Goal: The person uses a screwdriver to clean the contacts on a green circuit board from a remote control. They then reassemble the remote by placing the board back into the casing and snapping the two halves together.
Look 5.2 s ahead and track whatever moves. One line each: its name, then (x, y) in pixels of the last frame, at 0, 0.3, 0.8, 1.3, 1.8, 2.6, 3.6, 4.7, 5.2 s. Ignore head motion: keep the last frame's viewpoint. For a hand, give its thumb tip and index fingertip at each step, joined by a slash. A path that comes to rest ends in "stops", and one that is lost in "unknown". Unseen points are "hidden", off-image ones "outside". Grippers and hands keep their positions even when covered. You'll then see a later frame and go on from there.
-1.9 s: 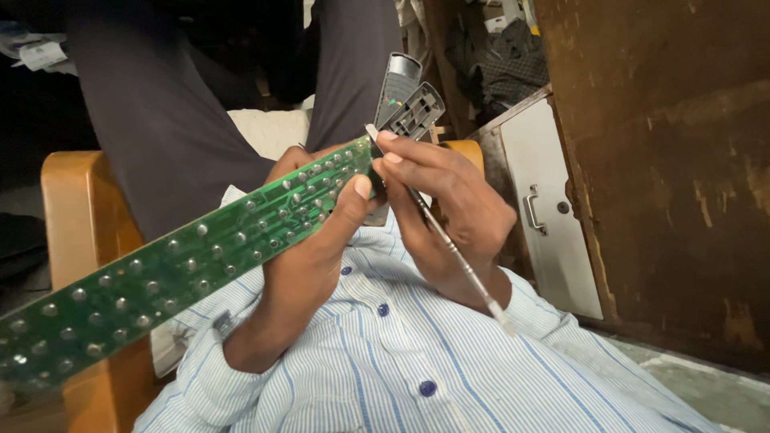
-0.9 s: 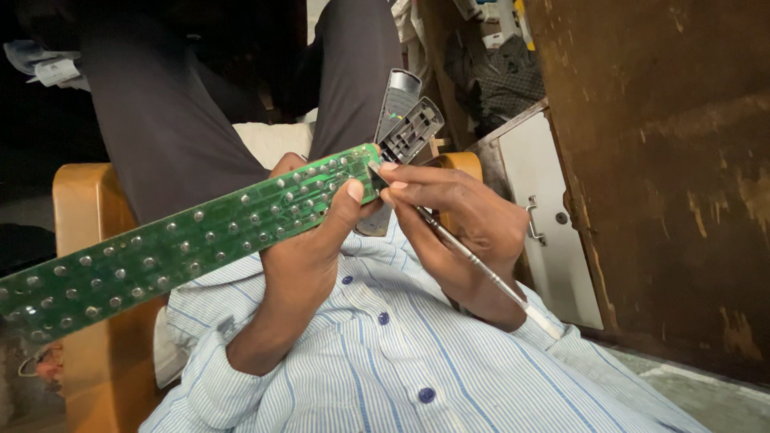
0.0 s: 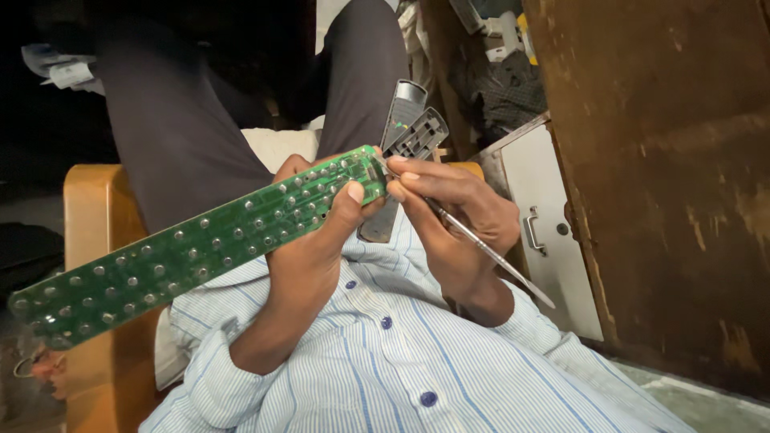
long green circuit board: (211, 241) (206, 261) (212, 241) (209, 235) (203, 245) (261, 269) (276, 268) (259, 258) (245, 249)
thin metal scraping tool: (467, 235) (437, 245) (437, 246) (466, 240) (471, 249) (457, 264) (467, 258) (456, 266) (463, 262)
left hand: (353, 187)/(347, 181) (360, 191)/(360, 175) (361, 188)/(359, 172) (355, 188)/(347, 186) (339, 181)/(331, 181) (365, 192)/(365, 165) (375, 192)/(373, 166) (370, 189)/(365, 174) (370, 200)/(360, 195)
right hand: (396, 189)/(407, 176) (375, 199)/(385, 188) (374, 192)/(386, 180) (385, 196)/(391, 182) (388, 209)/(397, 196) (390, 229)/(396, 210) (403, 214)/(408, 199) (396, 216)/(410, 200) (401, 216)/(414, 204)

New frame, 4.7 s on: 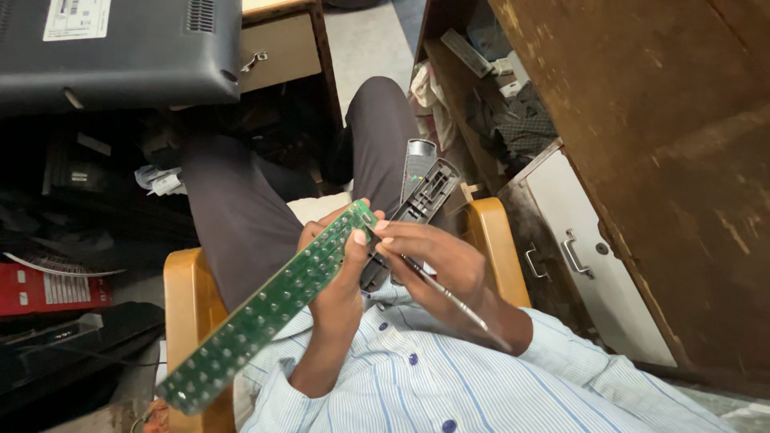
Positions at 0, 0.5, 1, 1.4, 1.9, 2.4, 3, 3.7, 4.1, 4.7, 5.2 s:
long green circuit board: (274, 303) (263, 298) (264, 324) (270, 332) (289, 341) (315, 337) (301, 331) (317, 341) (286, 338) (288, 336) (267, 334)
thin metal scraping tool: (438, 289) (439, 285) (429, 291) (457, 272) (451, 283) (506, 319) (473, 310) (470, 288) (462, 295) (460, 295) (453, 307)
left hand: (359, 232)/(355, 220) (360, 241)/(353, 238) (369, 244)/(366, 221) (376, 250)/(371, 241) (379, 251)/(367, 260) (386, 283)/(366, 295) (385, 276)/(367, 288) (397, 273)/(377, 282) (385, 268)/(370, 281) (385, 261)/(383, 245) (371, 255)/(368, 229)
right hand: (382, 252)/(387, 238) (384, 252)/(387, 242) (377, 251)/(380, 238) (394, 244)/(399, 231) (392, 256)/(398, 242) (449, 285)/(478, 274) (412, 286)/(432, 269) (401, 262)/(417, 251) (394, 268)/(414, 256) (396, 256)/(408, 247) (387, 269)/(400, 259)

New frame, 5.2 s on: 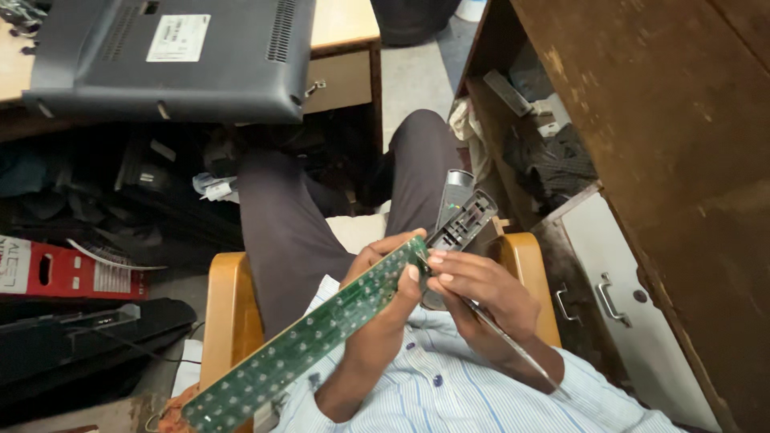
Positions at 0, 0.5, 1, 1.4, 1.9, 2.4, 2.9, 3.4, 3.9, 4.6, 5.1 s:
long green circuit board: (313, 332) (310, 329) (303, 325) (304, 333) (317, 320) (333, 301) (339, 301) (327, 300) (318, 302) (376, 191) (392, 187)
thin metal scraping tool: (493, 327) (487, 322) (474, 320) (473, 322) (481, 321) (495, 316) (508, 312) (489, 312) (496, 312) (510, 310) (478, 320)
left hand: (417, 269)/(414, 245) (420, 272)/(417, 251) (411, 264)/(409, 246) (412, 269)/(412, 246) (414, 266)/(417, 247) (428, 270)/(430, 258) (431, 269)/(434, 254) (418, 264)/(425, 245) (431, 270)/(433, 252) (396, 272)/(391, 236) (398, 271)/(399, 242)
right hand: (430, 284)/(446, 276) (428, 277)/(440, 264) (421, 280)/(432, 271) (420, 274)/(431, 264) (428, 272)/(432, 265) (436, 272)/(443, 262) (436, 267)/(446, 255) (428, 275)/(436, 267) (443, 258)/(448, 255) (440, 301)/(442, 276) (418, 299)/(427, 280)

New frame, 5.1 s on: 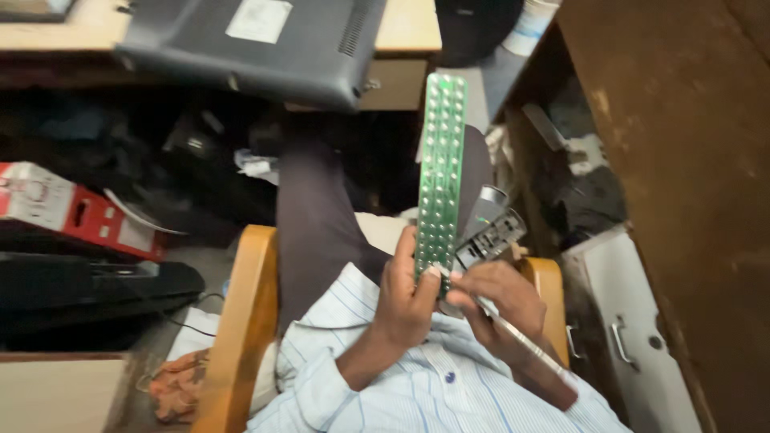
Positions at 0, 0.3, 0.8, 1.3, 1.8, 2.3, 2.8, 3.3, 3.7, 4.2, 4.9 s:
long green circuit board: (440, 183) (449, 199) (467, 202) (484, 216) (462, 203) (428, 188) (421, 193) (406, 176) (397, 170) (405, 162) (382, 161)
thin metal scraping tool: (505, 325) (521, 293) (522, 279) (539, 263) (518, 288) (522, 301) (532, 290) (524, 291) (520, 285) (509, 304) (491, 330)
left hand: (432, 264)/(437, 237) (422, 264)/(442, 241) (402, 242)/(447, 256) (427, 242)/(460, 258) (436, 247)/(454, 258) (449, 256)/(440, 245) (461, 265)/(440, 230) (455, 257)/(431, 232) (433, 241)/(420, 222) (425, 231)/(423, 203) (405, 230)/(409, 195)
right hand: (447, 295)/(460, 278) (466, 274)/(473, 256) (469, 275)/(461, 267) (492, 239)/(494, 228) (473, 293)/(466, 289) (475, 311)/(470, 304) (486, 263)/(488, 252) (486, 256)/(492, 246) (477, 257)/(487, 242) (456, 265)/(463, 256) (451, 284)/(449, 281)

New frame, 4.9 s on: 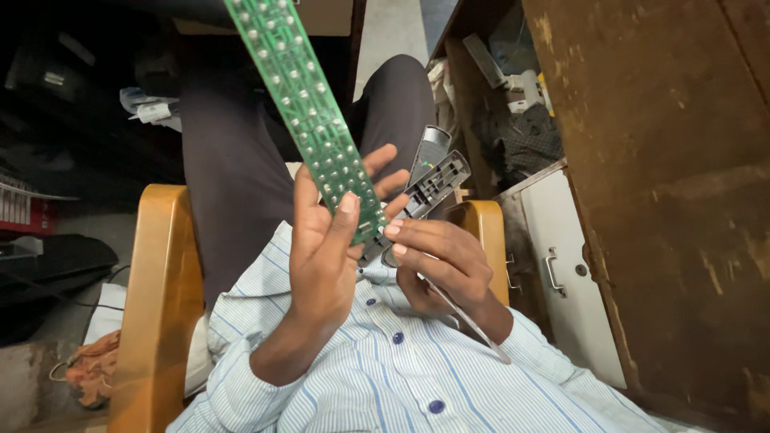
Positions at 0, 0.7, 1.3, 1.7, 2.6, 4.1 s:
long green circuit board: (307, 106) (306, 122) (314, 107) (329, 119) (394, 130) (409, 143)
thin metal scraping tool: (445, 295) (414, 307) (421, 311) (459, 288) (447, 302) (459, 278)
left hand: (342, 191)/(345, 148) (255, 214)/(351, 162) (263, 220)/(359, 168) (326, 190)/(366, 177) (352, 202)/(402, 189) (374, 200)/(405, 195)
right hand: (401, 248)/(397, 246) (374, 263)/(369, 254) (371, 267)/(368, 259) (401, 243)/(406, 237) (392, 267)/(387, 255) (410, 240)/(408, 228)

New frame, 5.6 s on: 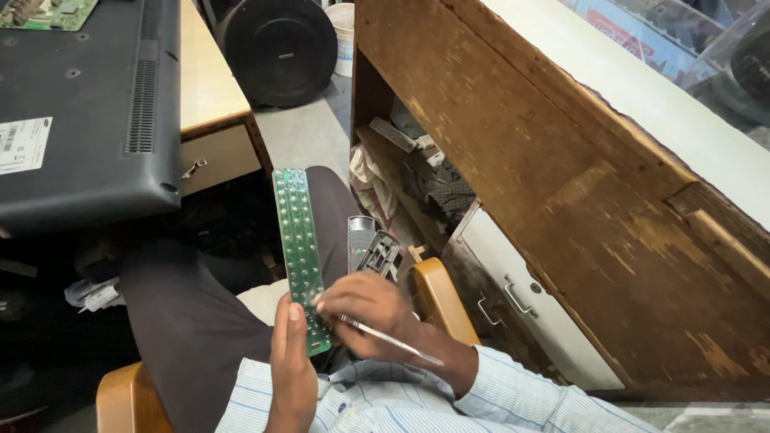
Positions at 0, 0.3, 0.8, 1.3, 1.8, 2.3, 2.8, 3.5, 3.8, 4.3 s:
long green circuit board: (301, 259) (308, 267) (308, 273) (294, 271) (298, 273) (308, 269) (315, 268) (274, 271) (267, 269) (267, 266)
thin metal scraping tool: (375, 332) (381, 329) (404, 328) (390, 326) (378, 368) (393, 334) (391, 342) (380, 306) (374, 313) (388, 320)
left hand: (292, 304)/(321, 292) (301, 310)/(324, 297) (323, 314)/(321, 296) (319, 313)/(315, 299) (276, 320)/(318, 302) (284, 319)/(318, 298) (312, 313)/(321, 295) (316, 323)/(298, 291) (329, 321)/(274, 279) (297, 310)/(281, 279)
right hand: (329, 319)/(322, 308) (332, 315)/(329, 302) (355, 312)/(342, 313) (346, 320)/(350, 315) (331, 362)/(330, 348) (335, 329)/(336, 321) (340, 328)/(338, 317) (351, 302)/(349, 302) (350, 313)/(352, 294) (374, 315)/(352, 317)

